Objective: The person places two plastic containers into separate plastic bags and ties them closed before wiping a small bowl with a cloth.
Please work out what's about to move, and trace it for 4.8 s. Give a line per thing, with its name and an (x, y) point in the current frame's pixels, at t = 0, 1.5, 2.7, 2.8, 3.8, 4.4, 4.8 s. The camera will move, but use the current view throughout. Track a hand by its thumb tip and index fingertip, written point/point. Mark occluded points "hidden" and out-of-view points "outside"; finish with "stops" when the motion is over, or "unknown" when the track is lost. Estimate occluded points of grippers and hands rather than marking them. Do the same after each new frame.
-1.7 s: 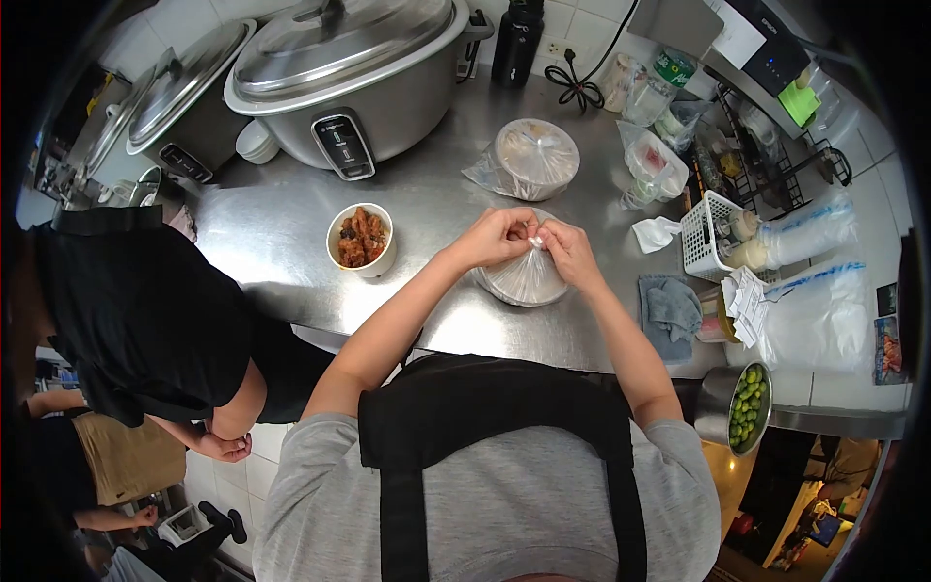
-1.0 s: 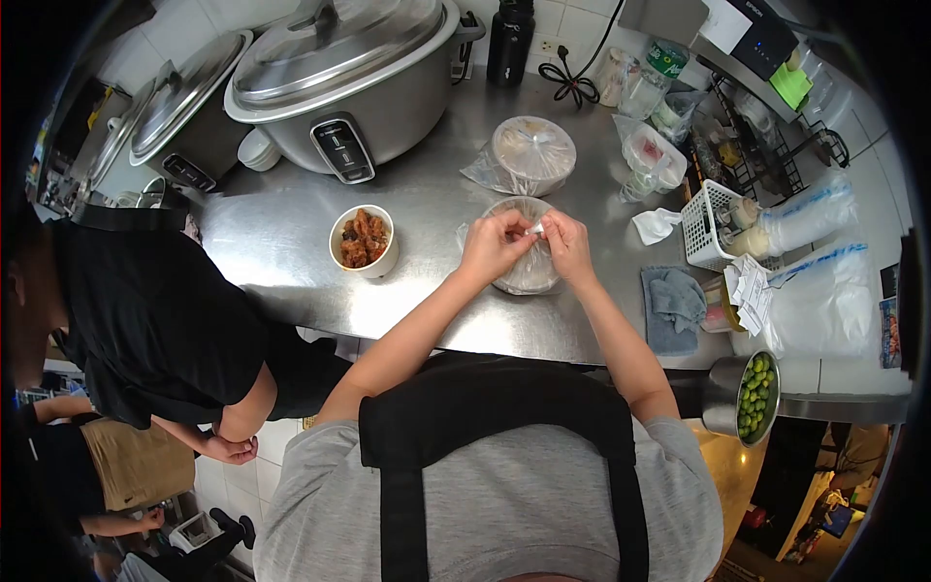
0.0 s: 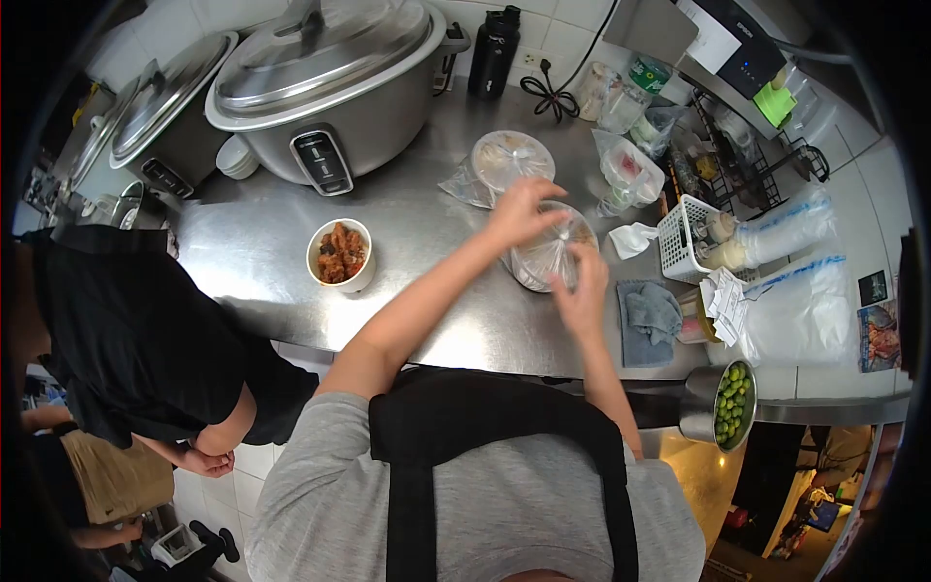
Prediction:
round lidded food container in clear plastic bag: (551, 247) (549, 193) stops
white paper bowl of braised food: (340, 256) (365, 250) (416, 323) (416, 323) (423, 342) (405, 323) (407, 320)
crumpled grey-blue cloth: (650, 316) (650, 316) (563, 347) (556, 346) (464, 368) (505, 369) (525, 359)
left hand: (557, 206)/(551, 200) (332, 239)/(333, 229) (368, 329)/(368, 328) (373, 326)/(371, 325) (405, 349)/(399, 351) (382, 333)/(377, 329) (380, 332)/(374, 328)
right hand: (559, 261)/(570, 246) (469, 289)/(468, 270) (594, 302)/(602, 304) (580, 309)/(592, 309) (450, 379)/(450, 357) (558, 346)/(566, 324) (539, 317)/(554, 298)

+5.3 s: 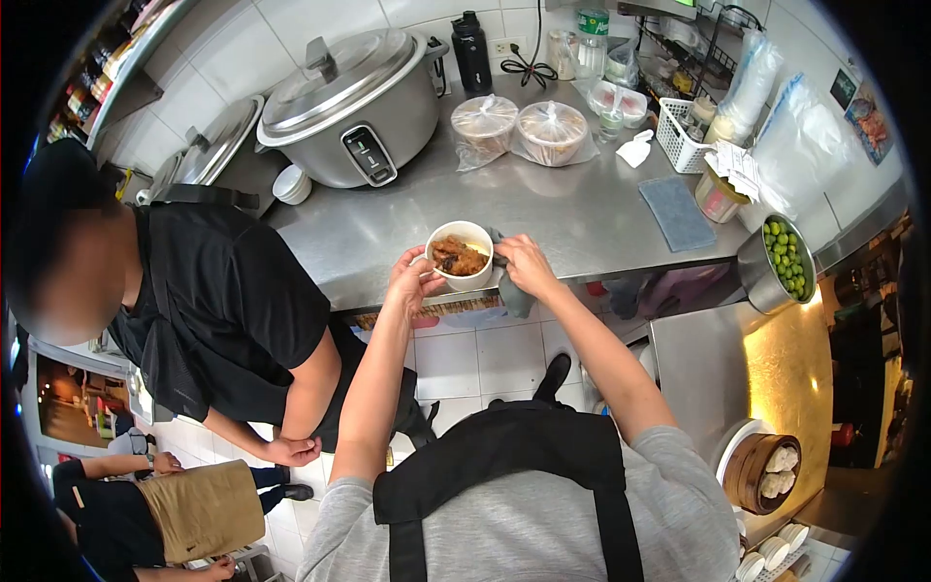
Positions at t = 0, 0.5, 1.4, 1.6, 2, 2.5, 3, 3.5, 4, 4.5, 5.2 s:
white paper bowl of braised food: (460, 255) (455, 264) (466, 262) (466, 263) (447, 261) (450, 258) (451, 264) (461, 230) (452, 228) stops
crumpled grey-blue cloth: (512, 285) (503, 341) (511, 351) (530, 297) (494, 271) (493, 261) (491, 276) (526, 265) (560, 259) (555, 251) (503, 273)
left hand: (433, 258)/(426, 243) (427, 266)/(425, 249) (446, 276)/(434, 268) (451, 276)/(461, 291) (447, 274)/(462, 274) (436, 266)/(454, 272) (435, 265)/(451, 272) (441, 219)/(435, 237) (565, 233)/(566, 232) (457, 258)/(432, 245) (466, 247)/(433, 209)
right hand: (510, 259)/(496, 244) (505, 313)/(509, 298) (509, 319)/(512, 309) (530, 276)/(542, 268) (491, 288)/(489, 271) (492, 283)/(486, 262) (499, 285)/(494, 263) (547, 205)/(549, 212) (553, 199)/(554, 205) (564, 207)/(541, 206) (475, 237)/(477, 206)

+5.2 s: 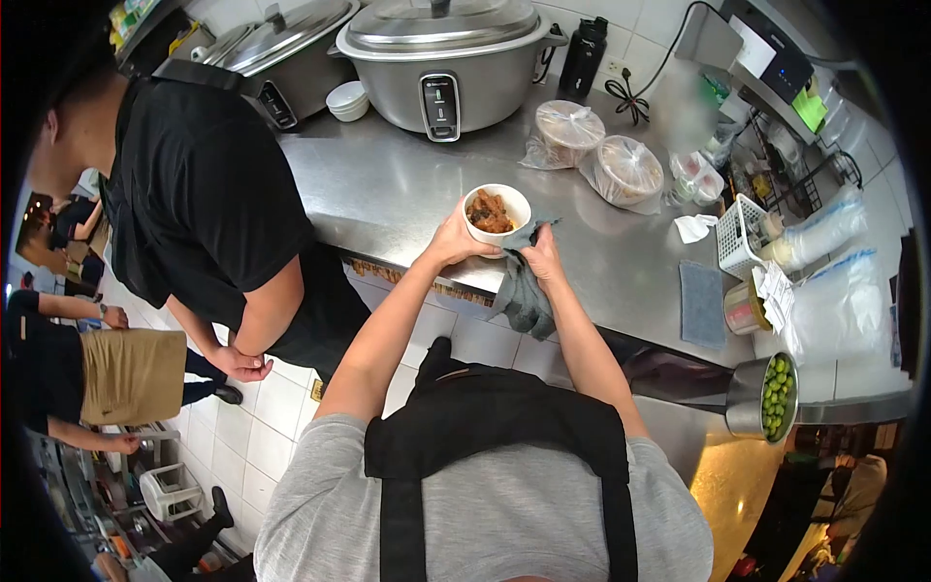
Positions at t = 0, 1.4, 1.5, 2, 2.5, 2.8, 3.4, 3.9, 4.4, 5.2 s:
crumpled grey-blue cloth: (524, 288) (524, 287) (524, 293) (521, 292) (521, 299) (522, 299) (530, 292) (595, 239) (538, 245) (535, 233)
left hand: (499, 246)/(483, 192) (504, 248)/(477, 198) (504, 247)/(477, 201) (503, 246)/(471, 203) (500, 253)/(462, 207) stops
right hand: (511, 240)/(527, 210) (512, 240)/(525, 216) (509, 242)/(525, 215) (504, 242)/(519, 212) (505, 240)/(519, 212) (507, 237)/(519, 214) (537, 229)/(540, 223) (611, 222)/(595, 207) (507, 240)/(513, 218) (508, 227)/(512, 205)

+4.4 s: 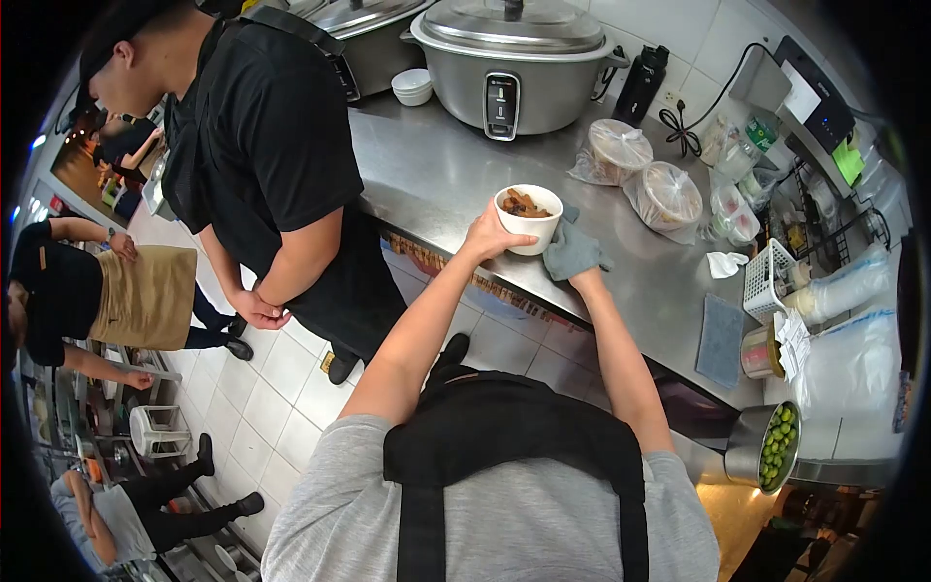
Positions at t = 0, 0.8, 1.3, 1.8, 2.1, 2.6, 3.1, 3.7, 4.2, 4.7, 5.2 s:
white paper bowl of braised food: (528, 217) (523, 220) (528, 221) (532, 220) (533, 221) (533, 224) (539, 232) (568, 220) (568, 220) (563, 212) (544, 214)
crumpled grey-blue cloth: (573, 249) (571, 238) (573, 241) (572, 245) (571, 244) (573, 245) (590, 262) (586, 292) (587, 302) (572, 287) (571, 278)
left hand: (535, 236)/(507, 196) (533, 245)/(505, 199) (537, 248)/(507, 201) (539, 248)/(509, 203) (538, 246)/(508, 203) (535, 260)/(506, 203) (537, 261)/(504, 219) (534, 247)/(504, 215) (547, 330)/(561, 318) (552, 209)/(528, 195) (526, 216)/(517, 200)
right hand: (545, 238)/(553, 220) (547, 227)/(554, 208) (550, 223)/(552, 208) (545, 228)/(551, 209) (549, 229)/(559, 207) (551, 231)/(559, 204) (597, 248)/(593, 240) (606, 277)/(593, 268) (603, 289)/(605, 277) (573, 272)/(574, 260) (579, 228)/(581, 216)

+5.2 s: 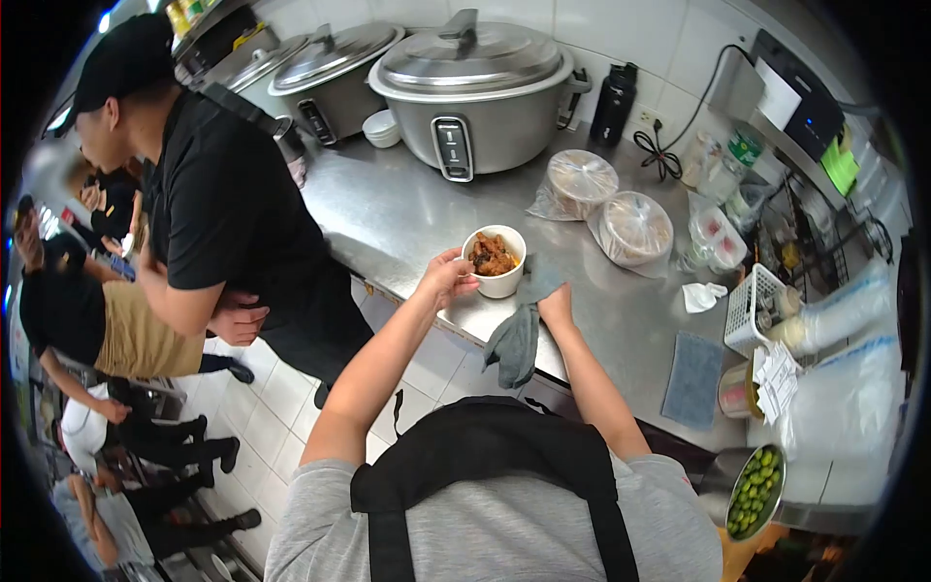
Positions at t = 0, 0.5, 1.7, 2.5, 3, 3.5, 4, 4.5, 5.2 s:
white paper bowl of braised food: (493, 259) (477, 271) (463, 289) (477, 241) (522, 281) (513, 274) (487, 249) stops
crumpled grey-blue cloth: (521, 323) (545, 296) (512, 317) (513, 292) (517, 327) (546, 299) (539, 302) (528, 290) (518, 312)
left hand: (471, 263)/(467, 245) (445, 273)/(433, 271) (434, 303)/(437, 312) (442, 236)/(462, 245) (490, 246)/(498, 260) (487, 247)/(486, 262) (466, 280)/(473, 287) (464, 229)/(466, 225) (469, 256)/(464, 256)
right hand: (528, 272)/(532, 258) (577, 234)/(572, 222) (510, 271)/(490, 266) (520, 249)/(517, 234) (529, 222)/(523, 219) (545, 251)/(540, 239) (563, 252)/(559, 247) (515, 214)/(514, 213) (527, 268)/(522, 259)

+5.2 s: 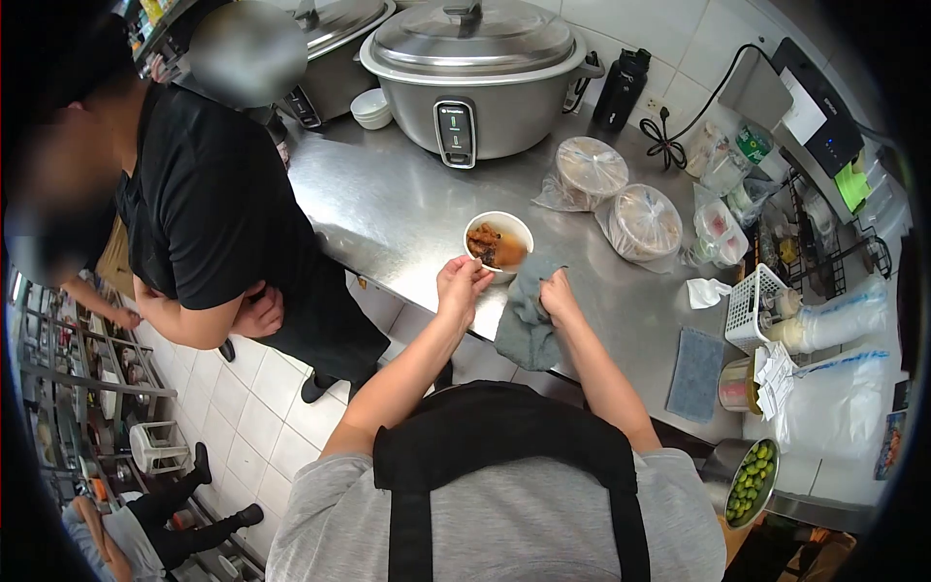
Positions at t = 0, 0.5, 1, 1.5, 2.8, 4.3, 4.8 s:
white paper bowl of braised food: (498, 244) (497, 245) (497, 245) (497, 245) (589, 268) (566, 261) (566, 261)
crumpled grey-blue cloth: (529, 313) (579, 277) (568, 325) (588, 288) (641, 334) (650, 345) (650, 345)
left hand: (478, 255)/(472, 254) (536, 313)/(530, 281) (559, 297)/(526, 305) (466, 272)/(453, 226) (577, 303)/(589, 262) (439, 416)/(435, 414) (501, 540)/(527, 547)
right hand: (539, 268)/(533, 258) (621, 239)/(594, 219) (603, 294)/(571, 289) (586, 276)/(582, 264) (665, 330)/(671, 330) (560, 510)/(578, 500) (455, 540)/(498, 536)

